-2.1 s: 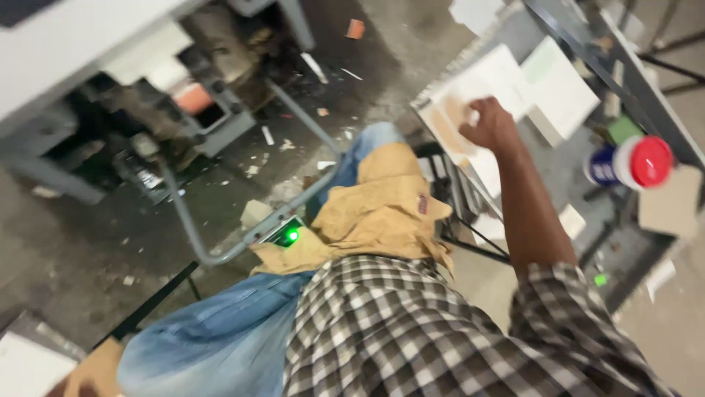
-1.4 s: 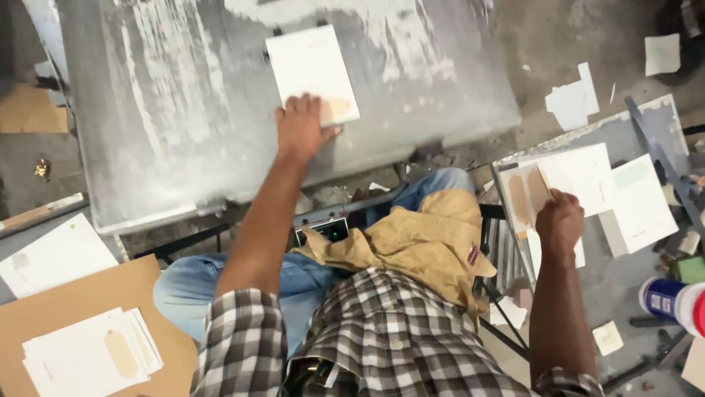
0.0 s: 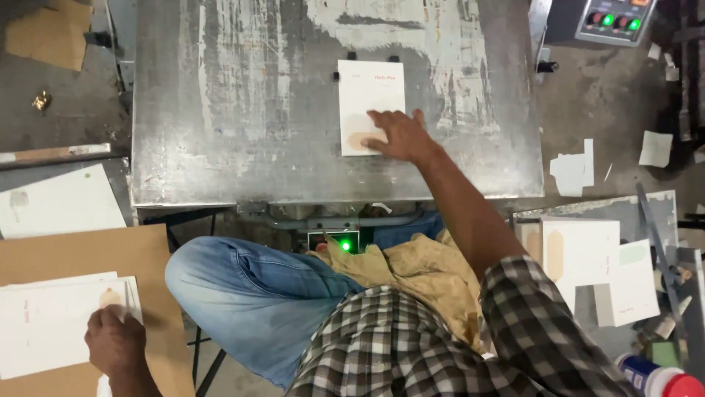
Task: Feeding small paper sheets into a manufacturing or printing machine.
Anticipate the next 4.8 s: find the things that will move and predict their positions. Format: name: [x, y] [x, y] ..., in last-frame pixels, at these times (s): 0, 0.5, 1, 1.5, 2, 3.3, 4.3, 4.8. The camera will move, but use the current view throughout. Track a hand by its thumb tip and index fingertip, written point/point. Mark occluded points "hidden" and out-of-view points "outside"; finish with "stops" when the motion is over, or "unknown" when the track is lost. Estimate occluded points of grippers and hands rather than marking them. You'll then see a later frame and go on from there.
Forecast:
white card with tan patch: [61, 325] [64, 310] [67, 296] [59, 315] [75, 315] [75, 315] hidden hidden
white card with tan patch: [371, 107] hidden hidden hidden hidden [21, 279] hidden hidden
white card with tan patch: [580, 253] [580, 253] [585, 225] [589, 230] [588, 239] [367, 103] hidden hidden
right hand: [366, 144]/[371, 111] [444, 130]/[454, 112] [533, 242]/[557, 232] [548, 245]/[564, 234] [558, 252]/[557, 243] [382, 142]/[369, 129] [430, 132]/[441, 117] [532, 244]/[561, 234]

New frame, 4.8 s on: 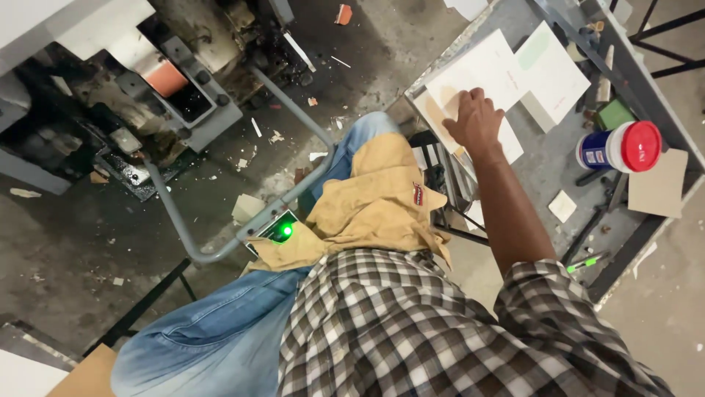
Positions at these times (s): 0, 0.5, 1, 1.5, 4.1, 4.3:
white card with tan patch: hidden hidden [114, 43] [165, 110] hidden outside
white card with tan patch: [477, 79] [472, 81] [486, 83] [461, 58] hidden hidden
right hand: [447, 125]/[467, 98] [447, 122]/[454, 101] [470, 111]/[463, 101] [458, 87]/[452, 78] [445, 116]/[454, 88] [464, 110]/[462, 95]

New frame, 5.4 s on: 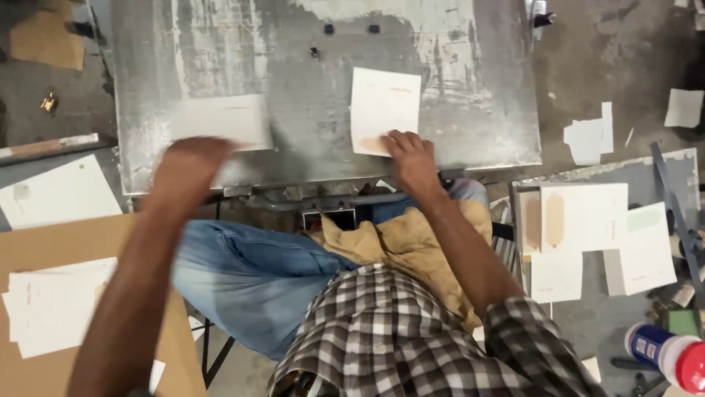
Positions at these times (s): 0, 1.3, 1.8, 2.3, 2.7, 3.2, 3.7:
white card with tan patch: [224, 125] hidden hidden hidden [64, 304] stops
white card with tan patch: [386, 111] hidden hidden hidden hidden [357, 75] [87, 146]
white card with tan patch: [584, 217] [584, 217] [587, 208] [576, 199] [594, 214] [600, 205] [382, 108]
right hand: [402, 157]/[384, 136] [483, 144]/[501, 128] [542, 225]/[572, 207] [543, 220]/[558, 205] [565, 225]/[562, 219] [576, 210]/[572, 201] [398, 153]/[383, 136]

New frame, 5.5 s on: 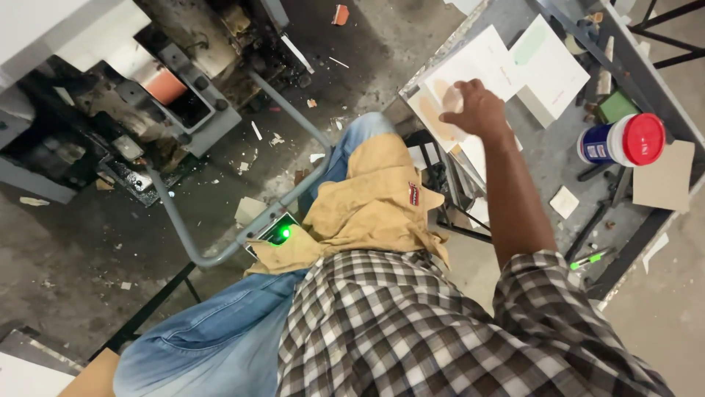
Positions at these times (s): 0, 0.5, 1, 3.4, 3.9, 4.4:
white card with tan patch: hidden hidden hidden [476, 82] [472, 92] [455, 90]
right hand: [445, 118]/[463, 84] [447, 116]/[457, 83] [471, 102]/[465, 97] [431, 122]/[453, 91] [444, 125]/[452, 100] [451, 121]/[450, 105]

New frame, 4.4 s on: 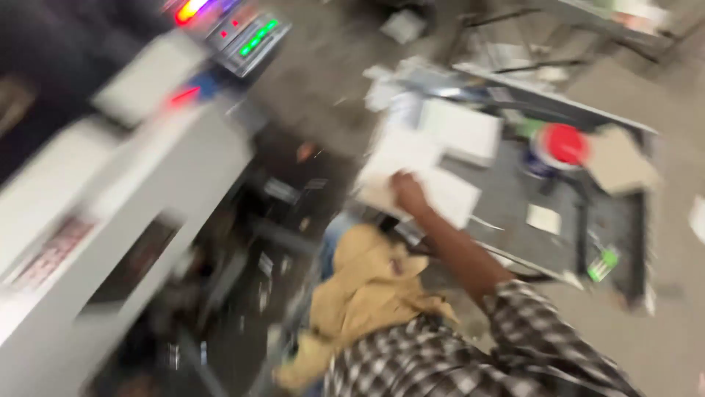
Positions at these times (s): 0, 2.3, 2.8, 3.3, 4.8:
white card with tan patch: [397, 165] hidden hidden hidden outside
white card with tan patch: hidden [386, 160] [389, 152] [389, 157] [138, 295]
right hand: [404, 190]/[397, 178] [240, 218]/[232, 198] [386, 191]/[390, 165] [388, 191]/[388, 171] [224, 269]/[200, 271]

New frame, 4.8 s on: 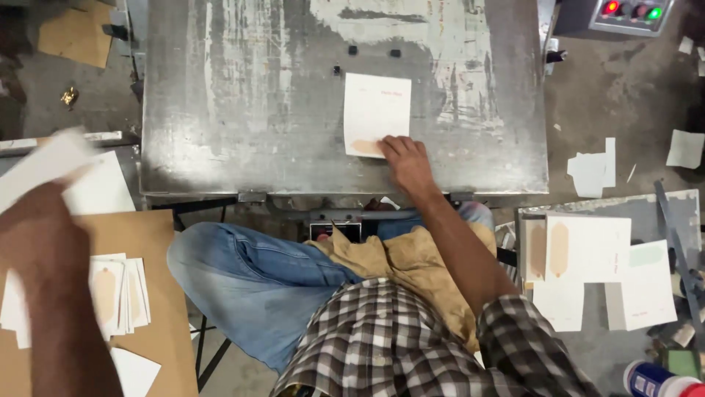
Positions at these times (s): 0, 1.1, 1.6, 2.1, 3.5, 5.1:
white card with tan patch: [44, 168] hidden hidden hidden [50, 301] hidden
white card with tan patch: [377, 115] hidden hidden hidden [238, 120] hidden
white card with tan patch: [587, 248] [587, 248] [590, 235] [580, 233] [420, 138] hidden
right hand: [395, 160]/[381, 143] [446, 139]/[458, 121] [531, 251]/[559, 240] [535, 251]/[549, 238] [438, 180]/[423, 164] [503, 202]/[534, 184]

